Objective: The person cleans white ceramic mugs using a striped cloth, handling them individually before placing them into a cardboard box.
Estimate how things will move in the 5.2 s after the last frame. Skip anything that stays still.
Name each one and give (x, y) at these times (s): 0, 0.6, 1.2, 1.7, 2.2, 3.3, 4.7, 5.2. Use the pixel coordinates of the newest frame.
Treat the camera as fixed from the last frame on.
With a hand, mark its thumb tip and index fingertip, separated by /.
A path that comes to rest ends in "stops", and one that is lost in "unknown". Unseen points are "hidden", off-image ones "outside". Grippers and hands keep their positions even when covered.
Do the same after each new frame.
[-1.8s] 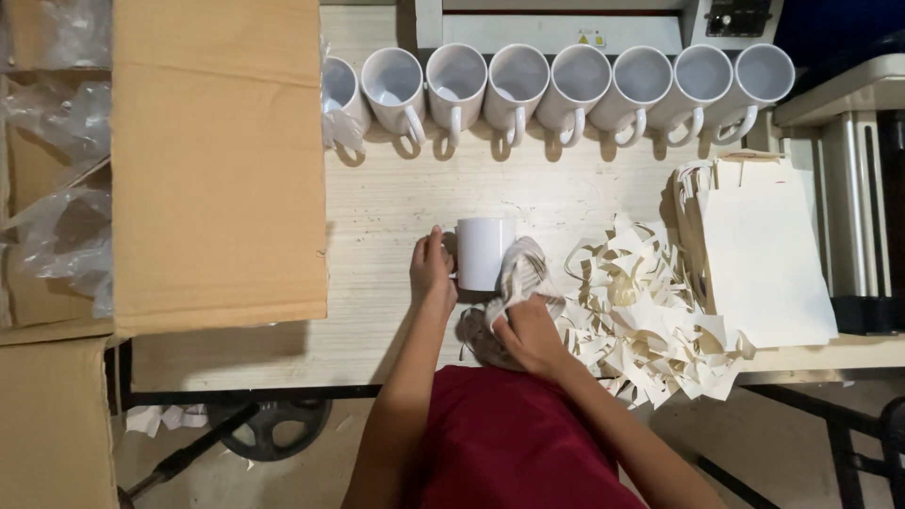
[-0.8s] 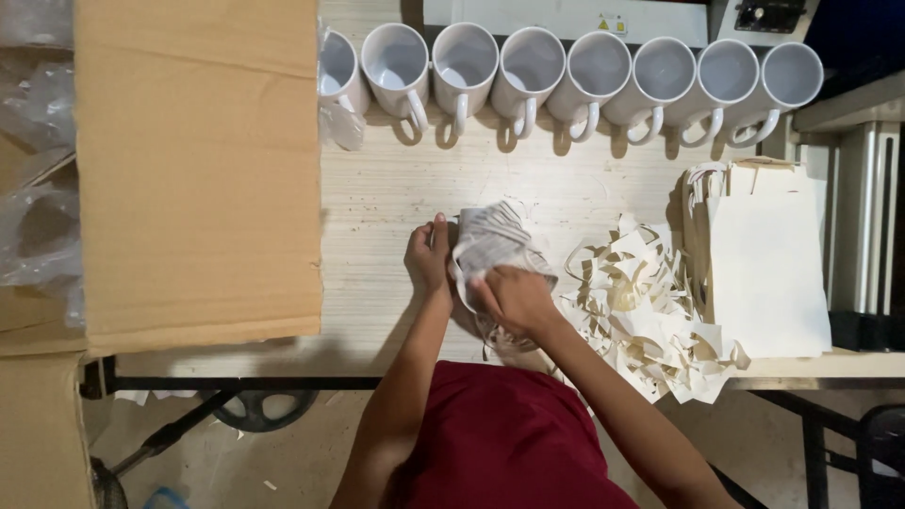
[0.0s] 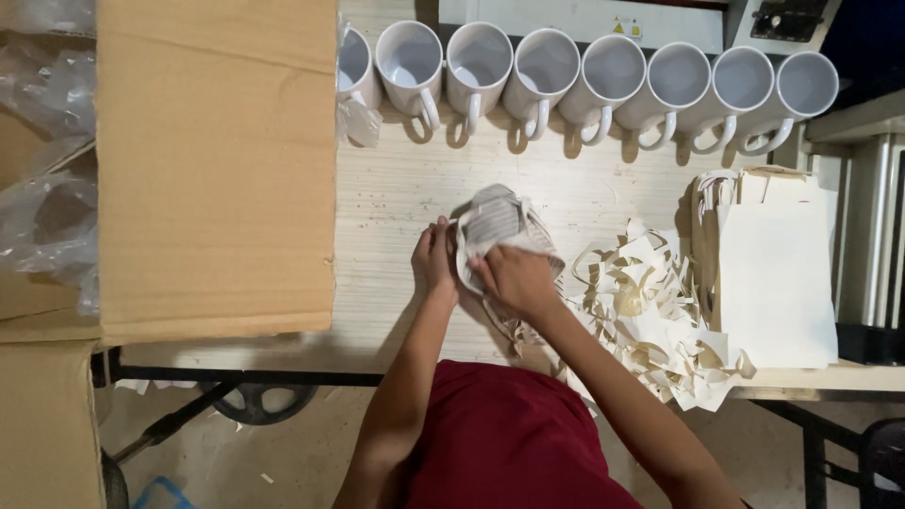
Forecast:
white ceramic mug: (484, 247) (490, 246) (497, 248) (497, 245) (505, 249) (542, 274) (522, 304) (501, 295)
striped cloth: (505, 246) (529, 253) (539, 261) (535, 265) (542, 283) (532, 338) (588, 263) (577, 283)
left hand: (438, 219)/(450, 228) (439, 219)/(453, 230) (448, 219)/(458, 232) (453, 215)/(452, 231) (461, 213)/(484, 220) (483, 240)/(485, 231) (491, 285)/(525, 263) (447, 261)/(507, 254)
right hand: (474, 261)/(495, 270) (496, 270)/(513, 270) (504, 271)/(521, 275) (499, 281)/(505, 271) (546, 273)/(529, 271) (601, 280)/(547, 261) (575, 268)/(561, 243) (538, 330)/(541, 298)

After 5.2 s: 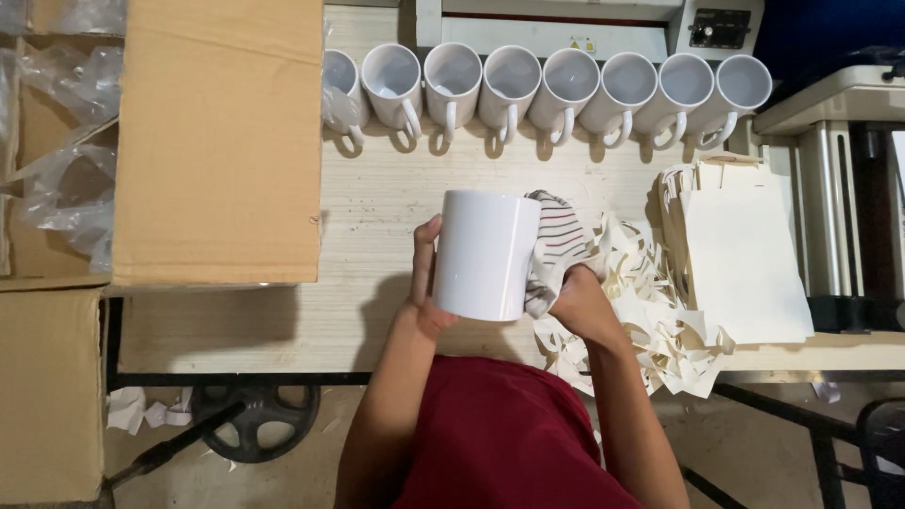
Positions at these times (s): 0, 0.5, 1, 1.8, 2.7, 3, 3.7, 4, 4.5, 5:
white ceramic mug: (486, 256) (486, 257) (488, 237) (486, 227) (501, 221) (497, 219) (478, 209) (473, 212) (477, 230) (455, 239)
striped cloth: (556, 246) (571, 223) (559, 239) (549, 285) (534, 296) (518, 301) (499, 309) (519, 291) (539, 295) (531, 295)
left hand: (436, 220)/(492, 223) (445, 215)/(510, 216) (438, 211)/(518, 218) (432, 205)/(499, 200) (455, 213)/(500, 205) (451, 213)/(500, 207) (415, 209)/(469, 196) (423, 211)/(480, 198) (420, 224)/(493, 209) (402, 222)/(472, 210)
right hand: (522, 289)/(526, 266) (540, 242)/(538, 239) (507, 319)/(521, 282) (499, 366)/(528, 270) (452, 364)/(495, 266) (439, 376)/(473, 269) (429, 390)/(462, 281) (461, 346)/(478, 299) (516, 355)/(515, 288) (493, 370)/(509, 287)

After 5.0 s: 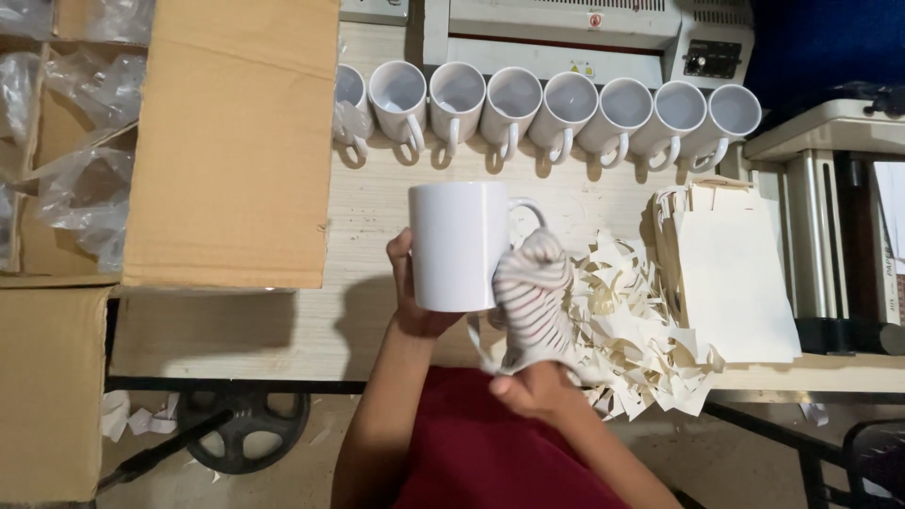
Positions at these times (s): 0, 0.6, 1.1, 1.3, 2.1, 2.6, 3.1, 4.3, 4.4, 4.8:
white ceramic mug: (460, 246) (474, 263) (481, 258) (478, 257) (467, 252) (486, 265) (495, 263) (485, 253) (483, 251) (499, 259)
striped cloth: (533, 304) (564, 259) (567, 250) (563, 249) (591, 288) (580, 262) (574, 260) (549, 292) (542, 301) (554, 295)
left hand: (408, 228)/(477, 218) (422, 247)/(479, 228) (433, 271)/(479, 246) (435, 268)/(475, 245) (422, 260)/(464, 243) (445, 283)/(489, 238) (465, 293)/(482, 205) (468, 290)/(473, 197) (469, 293)/(466, 195) (494, 318)/(473, 199)
right hand: (495, 378)/(511, 295) (600, 293)/(552, 280) (544, 304)/(552, 319) (556, 301)/(549, 318) (598, 349)/(594, 327) (557, 262)/(567, 238) (565, 254)/(565, 241) (544, 266)/(546, 268) (537, 272)/(535, 274) (522, 265)/(516, 247)

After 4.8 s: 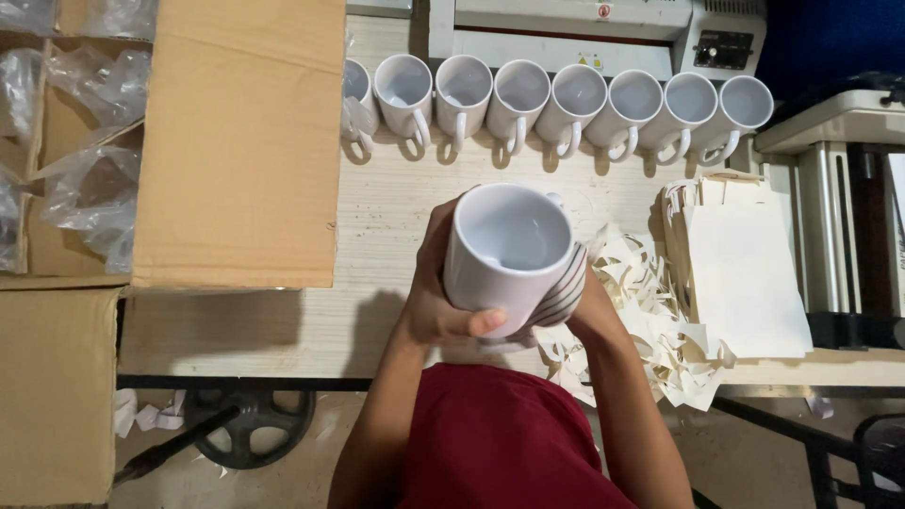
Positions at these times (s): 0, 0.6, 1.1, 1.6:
white ceramic mug: (506, 257) (507, 268) (480, 253) (496, 263)
striped cloth: (559, 293) (596, 242) (570, 280) (579, 246)
left hand: (502, 317)/(478, 196) (493, 307)/(490, 210) (450, 278)/(474, 221) (461, 279)/(490, 226)
right hand: (526, 263)/(519, 245) (558, 233)/(566, 208) (559, 261)/(559, 251) (548, 256)/(554, 206)

